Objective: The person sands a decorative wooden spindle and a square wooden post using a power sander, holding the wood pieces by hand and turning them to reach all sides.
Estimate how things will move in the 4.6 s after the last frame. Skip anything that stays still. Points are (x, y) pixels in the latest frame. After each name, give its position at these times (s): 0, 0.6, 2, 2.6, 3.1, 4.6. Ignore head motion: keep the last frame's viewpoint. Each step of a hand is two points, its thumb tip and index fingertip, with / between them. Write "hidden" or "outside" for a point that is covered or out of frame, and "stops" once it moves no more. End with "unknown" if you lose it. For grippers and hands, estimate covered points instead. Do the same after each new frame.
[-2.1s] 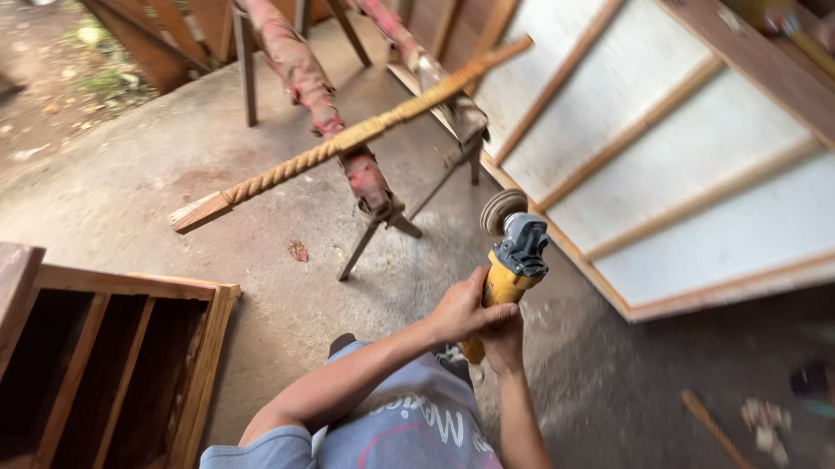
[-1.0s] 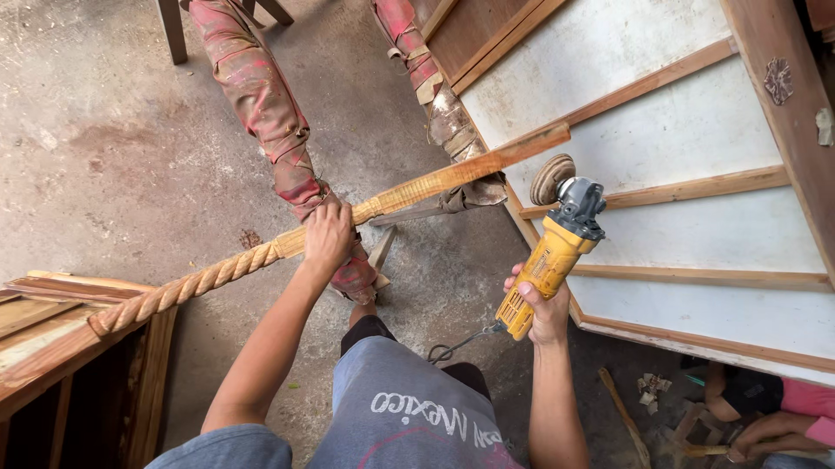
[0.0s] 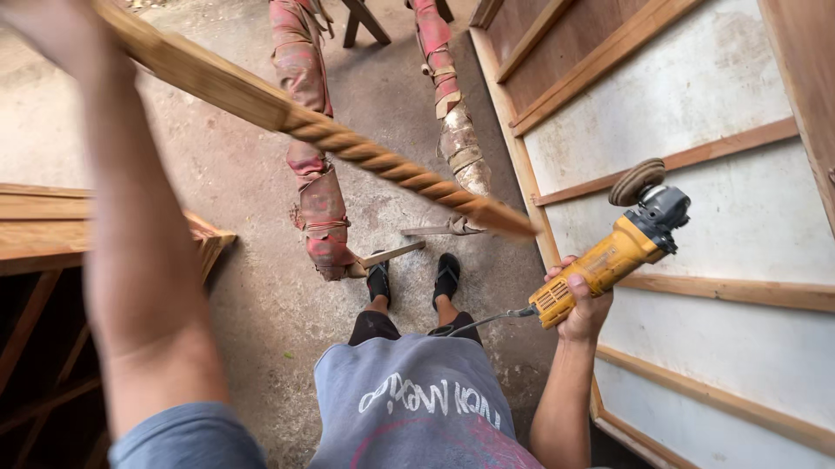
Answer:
yellow angle grinder with sanding disc: (616, 251) (539, 221) (449, 223) (489, 260) (518, 265) (581, 313)
long wooden spindle with spiral carving: (196, 72) (351, 195) (372, 210) (385, 222) (386, 213) (411, 229)
sawhorse wrapped in red cloth: (307, 98) (307, 98) (301, 128) (305, 160) stops
left hand: outside (324, 187)/(335, 210) (325, 166)/(285, 157) (346, 246)/(347, 217) (342, 223)/(344, 205) (466, 258)/(453, 243)
right hand: (574, 277)/(584, 257) (503, 259)/(512, 237) (412, 256)/(432, 236) (455, 295)/(469, 272) (489, 305)/(496, 278) (530, 338)/(555, 311)

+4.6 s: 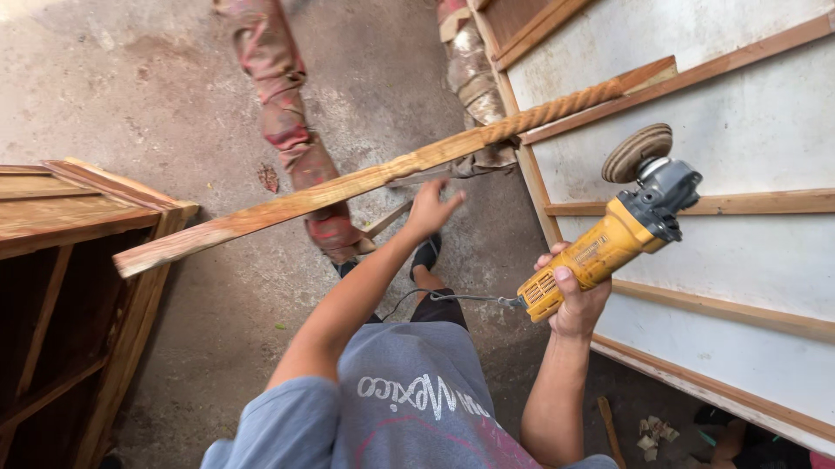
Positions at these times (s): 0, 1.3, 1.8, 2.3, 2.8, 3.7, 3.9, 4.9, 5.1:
yellow angle grinder with sanding disc: (613, 237) (642, 223) (547, 201) (446, 221) (323, 266) (179, 354) (178, 353) (179, 347) (185, 346)
long wooden spindle with spiral carving: (407, 164) (407, 164) (408, 170) (393, 193) (393, 193) (343, 221) (339, 221) (336, 218) (333, 218)
left hand: (464, 195)/(446, 181) (458, 198)/(453, 174) (354, 204)/(340, 183) (391, 286)/(386, 252) (324, 356)/(340, 324) (161, 309)/(131, 283) (161, 309)/(138, 285) (156, 310)/(137, 286) (154, 311)/(134, 286)
right hand: (561, 268)/(581, 238) (595, 256)/(605, 229) (512, 243)/(516, 217) (423, 257)/(426, 227) (295, 305)/(299, 291) (169, 401)/(189, 370) (166, 399)/(188, 367) (166, 391)/(194, 359) (170, 391)/(198, 358)

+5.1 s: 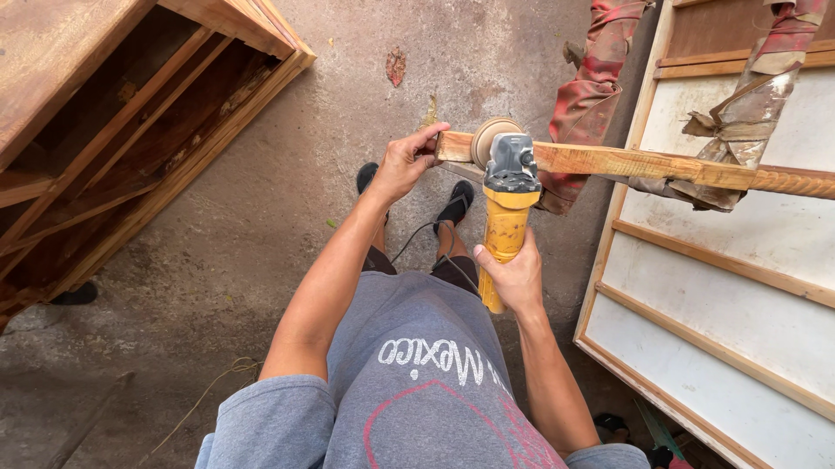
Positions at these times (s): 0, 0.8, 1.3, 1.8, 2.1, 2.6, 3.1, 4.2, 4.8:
yellow angle grinder with sanding disc: (508, 214) (496, 216) (476, 218) (511, 224) (481, 211) (521, 217) (544, 229) (545, 217) (501, 218)
left hand: (434, 158)/(446, 124) (437, 158)/(448, 126) (441, 155)/(451, 123) (442, 157)/(453, 123) (442, 158)/(451, 124) (439, 157)/(449, 122) (456, 149)/(451, 112) (451, 158)/(452, 123) (445, 158)/(449, 124)
right hand: (477, 248)/(501, 229) (467, 250)/(494, 231) (453, 255)/(480, 234) (480, 256)/(505, 239) (457, 247)/(483, 225) (492, 246)/(514, 230) (512, 259)/(532, 242) (516, 242)/(537, 230) (482, 250)/(507, 233)

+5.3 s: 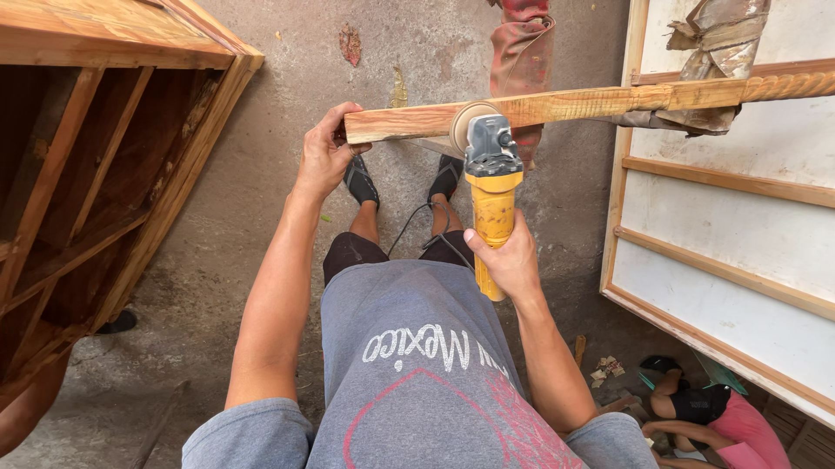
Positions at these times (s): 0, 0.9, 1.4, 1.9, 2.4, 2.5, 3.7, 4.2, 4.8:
yellow angle grinder with sanding disc: (492, 198) (463, 187) (516, 187) (452, 190) (522, 198) (510, 200) (478, 203) (548, 205) (530, 197)
left hand: (370, 145)/(361, 109) (366, 144)/(357, 110) (365, 144)/(355, 110) (363, 147)/(352, 110) (359, 146)/(350, 112) (360, 147)/(350, 112) (355, 154)/(352, 116) (360, 155)/(347, 106) (360, 99)/(369, 78)
right hand: (467, 233)/(492, 215) (444, 224)/(473, 199) (488, 218)/(506, 200) (436, 228)/(462, 199) (491, 228)/(507, 212) (480, 232)/(501, 214) (456, 239)/(482, 216) (519, 232)/(531, 217) (510, 229)/(525, 206)

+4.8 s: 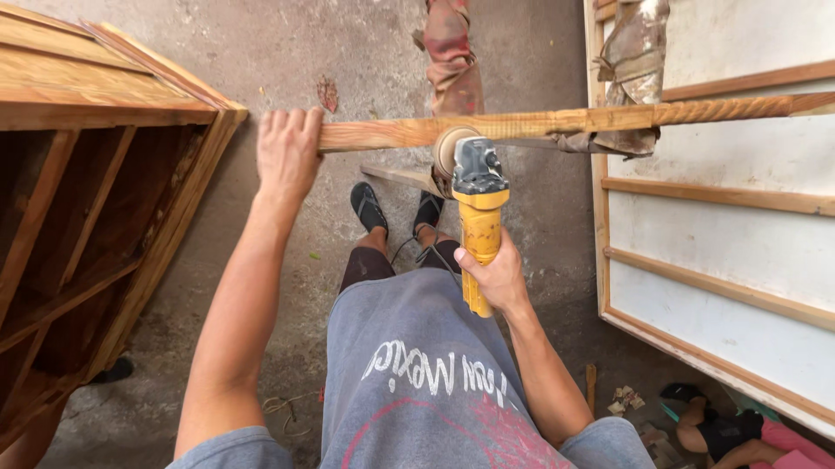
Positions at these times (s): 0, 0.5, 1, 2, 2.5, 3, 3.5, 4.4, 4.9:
yellow angle grinder with sanding disc: (479, 218) (457, 197) (409, 197) (429, 202) (443, 204) (408, 206) (446, 213) (429, 207) (432, 199)
left hand: (310, 130)/(315, 111) (339, 159)/(334, 123) (330, 158)/(329, 128) (322, 150)/(324, 125) stops
right hand: (458, 251)/(477, 227) (433, 233)/(457, 208) (398, 237)/(424, 208) (413, 240)/(438, 215) (424, 239)/(449, 221) (398, 243)/(426, 215) (429, 247)/(452, 226) (414, 241)/(439, 217) (415, 236)/(441, 212)

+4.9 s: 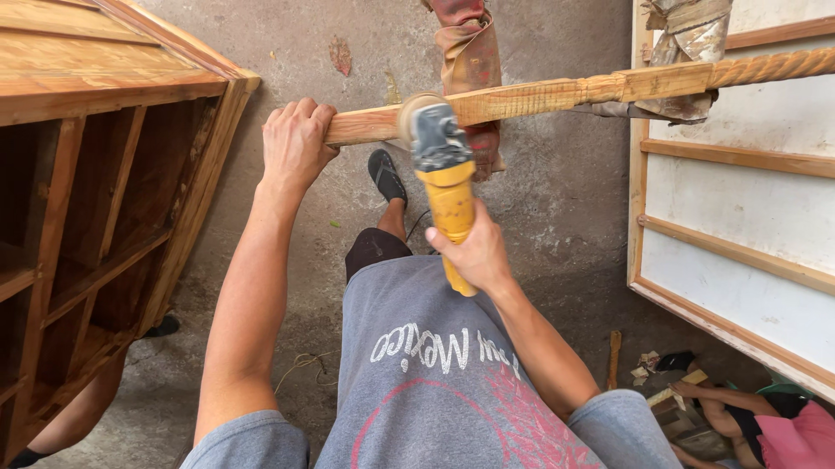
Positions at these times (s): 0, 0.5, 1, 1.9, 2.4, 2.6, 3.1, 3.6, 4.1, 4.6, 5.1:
yellow angle grinder with sanding disc: (446, 191) (464, 188) (422, 191) (528, 182) (481, 166) (492, 167) (538, 162) (580, 159) (515, 171) (477, 163) (527, 163)
left hand: (332, 145)/(330, 116) (330, 145)/(329, 115) (329, 144)/(329, 116) (382, 135)/(384, 99) (387, 110)/(389, 93) (390, 108)/(391, 98) stops
right hand: (429, 232)/(457, 203) (443, 228)/(469, 204) (410, 233)/(436, 200) (502, 218)/(517, 199) (464, 203)/(481, 178) (474, 205)/(488, 185) (516, 195)/(538, 178) (552, 190)/(577, 178) (494, 207)/(507, 188) (464, 203)/(479, 178) (505, 198)/(529, 182)

